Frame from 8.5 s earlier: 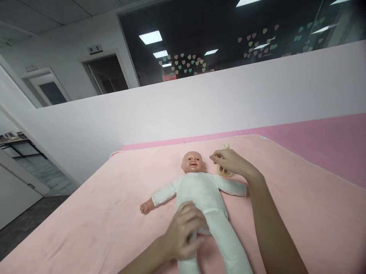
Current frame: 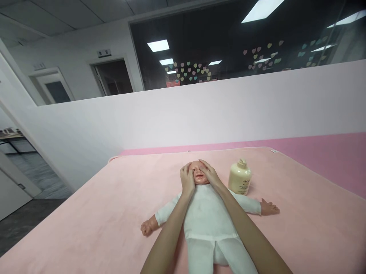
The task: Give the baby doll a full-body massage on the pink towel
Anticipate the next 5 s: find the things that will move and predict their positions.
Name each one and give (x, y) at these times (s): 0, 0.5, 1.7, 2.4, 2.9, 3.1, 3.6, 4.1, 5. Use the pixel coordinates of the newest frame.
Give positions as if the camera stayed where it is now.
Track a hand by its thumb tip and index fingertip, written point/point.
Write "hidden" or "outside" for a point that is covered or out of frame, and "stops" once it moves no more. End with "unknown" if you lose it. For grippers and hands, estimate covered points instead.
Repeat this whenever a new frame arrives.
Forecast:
left hand: (191, 169)/(191, 164) (191, 168)/(194, 162) (191, 169)/(194, 163) (197, 177)/(192, 165) (199, 178)/(192, 166) (200, 180)/(192, 165) (192, 173)/(192, 165) (196, 175)/(192, 165) (197, 176)/(191, 165)
right hand: (200, 166)/(198, 160) (204, 166)/(201, 161) (207, 166)/(203, 162) (204, 180)/(206, 164) (204, 181)/(206, 165) (204, 181)/(206, 165) (207, 178)/(207, 166) stops

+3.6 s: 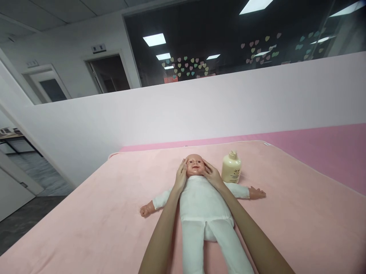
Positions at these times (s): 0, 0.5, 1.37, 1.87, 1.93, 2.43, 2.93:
left hand: (187, 165)/(188, 159) (191, 167)/(187, 158) (192, 168)/(187, 159) (196, 171)/(187, 159) (197, 172)/(187, 159) (181, 162)/(184, 160) (225, 159)/(237, 164)
right hand: (201, 169)/(202, 159) (201, 168)/(201, 158) (202, 169)/(202, 158) (200, 170)/(202, 158) (199, 171)/(202, 158) (202, 164)/(199, 158) (242, 141)/(237, 141)

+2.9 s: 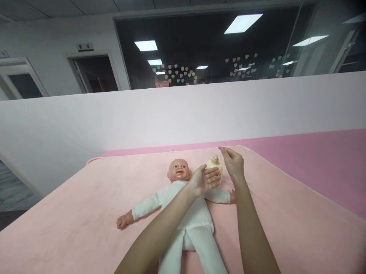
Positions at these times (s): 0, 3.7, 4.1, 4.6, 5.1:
left hand: (207, 165)/(218, 170) (197, 218)/(197, 201) (186, 205)/(183, 187) (165, 201)/(171, 192) (192, 220)/(203, 223)
right hand: (222, 148)/(218, 148) (263, 227)/(243, 264) (181, 191)/(178, 203) (177, 209)/(176, 193) (199, 193)/(200, 183)

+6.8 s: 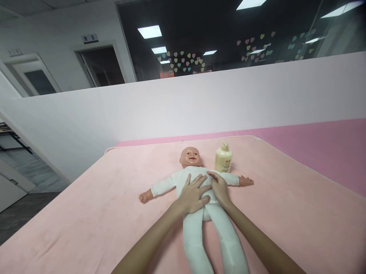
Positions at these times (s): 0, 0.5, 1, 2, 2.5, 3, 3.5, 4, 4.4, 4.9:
left hand: (209, 198)/(215, 187) (190, 177)/(187, 168) (182, 176)/(185, 169) (204, 202)/(215, 202) (197, 188)/(194, 173) (189, 175)/(179, 170) (180, 185)/(169, 175) (168, 198)/(161, 184) (165, 196)/(150, 185) (159, 201)/(153, 186)
right hand: (212, 178)/(207, 172) (203, 180)/(199, 179) (189, 196)/(182, 193) (208, 175)/(204, 169) (199, 190)/(192, 183) (193, 179)/(195, 168) (214, 180)/(221, 173) (235, 182)/(238, 175) unknown

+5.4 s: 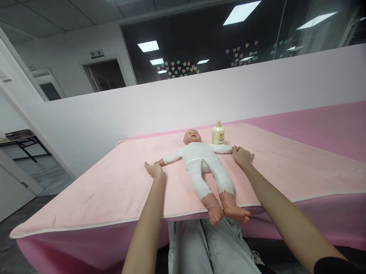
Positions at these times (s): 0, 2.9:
left hand: (155, 165)/(146, 162) (183, 157)/(186, 146)
right hand: (235, 148)/(237, 152) (201, 148)/(201, 143)

